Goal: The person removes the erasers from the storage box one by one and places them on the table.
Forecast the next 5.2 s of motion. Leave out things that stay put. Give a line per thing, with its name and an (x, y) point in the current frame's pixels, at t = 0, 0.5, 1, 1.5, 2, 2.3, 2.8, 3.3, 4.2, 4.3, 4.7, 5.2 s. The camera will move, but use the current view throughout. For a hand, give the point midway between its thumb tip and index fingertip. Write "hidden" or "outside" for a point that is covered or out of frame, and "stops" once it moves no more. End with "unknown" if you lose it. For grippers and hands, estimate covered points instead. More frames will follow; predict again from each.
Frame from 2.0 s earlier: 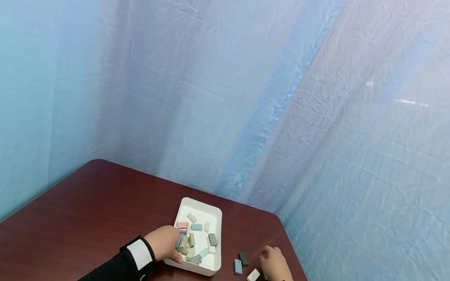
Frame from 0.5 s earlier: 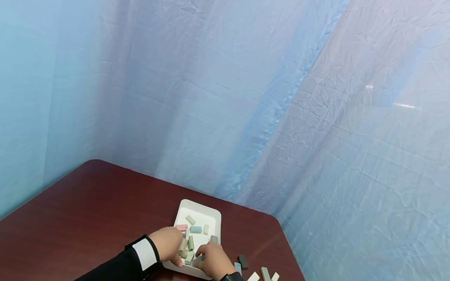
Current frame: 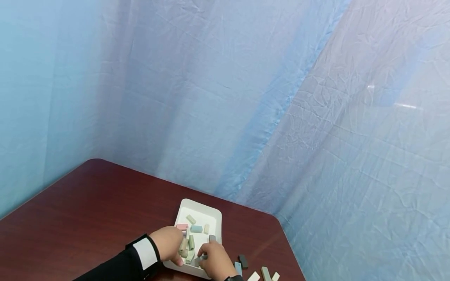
light blue eraser: (203, 257) (205, 259) (205, 258) (203, 259) (204, 252) (216, 241) (238, 242) (242, 249) (247, 256) stops
right hand: (200, 260) (205, 259) (204, 261) (203, 260) (202, 253) (213, 241) (237, 243) (242, 249) (250, 259) stops

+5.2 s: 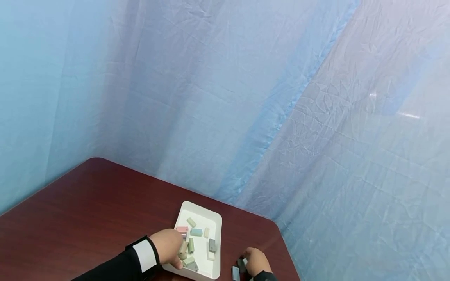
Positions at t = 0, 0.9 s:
right hand: (249, 261) (192, 255)

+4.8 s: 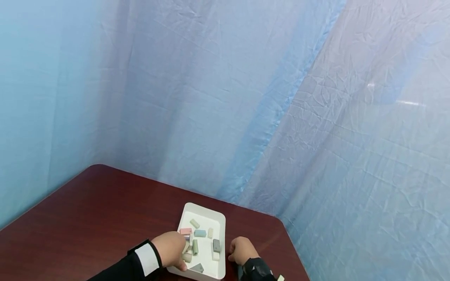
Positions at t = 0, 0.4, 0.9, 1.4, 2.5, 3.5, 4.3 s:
grey eraser: (198, 268) (198, 268) (198, 268) (198, 268) (199, 264) (205, 256) (203, 260)
right hand: (231, 257) (230, 258) (230, 257) (229, 245) (194, 269) (203, 257) (200, 262)

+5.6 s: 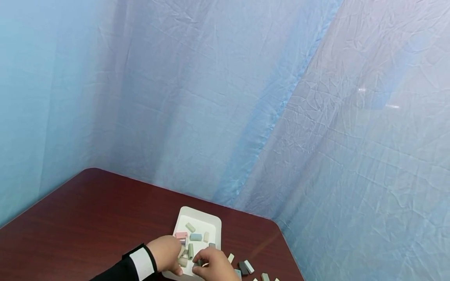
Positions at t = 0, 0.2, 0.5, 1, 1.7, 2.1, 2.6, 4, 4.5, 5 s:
grey eraser: (199, 263) (208, 254) (234, 239) hidden hidden hidden hidden hidden (254, 260) (254, 260)
right hand: (195, 266) (203, 256) (228, 241) (251, 246) (252, 257) (253, 256) (252, 257) (246, 247) (193, 254) (182, 265)

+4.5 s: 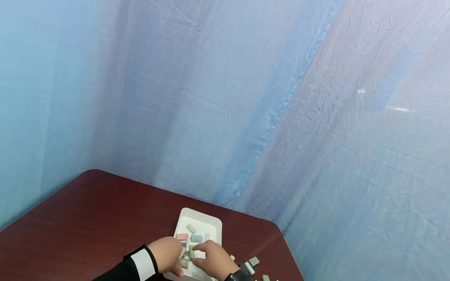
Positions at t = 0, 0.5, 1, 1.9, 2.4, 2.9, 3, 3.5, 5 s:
beige eraser: (184, 264) (184, 264) (185, 263) (185, 263) (195, 260) (199, 258) (199, 256) (199, 260) hidden
right hand: (193, 255) (182, 266) (180, 263) (186, 266) (196, 259) (194, 260) (194, 258) (197, 262) unknown

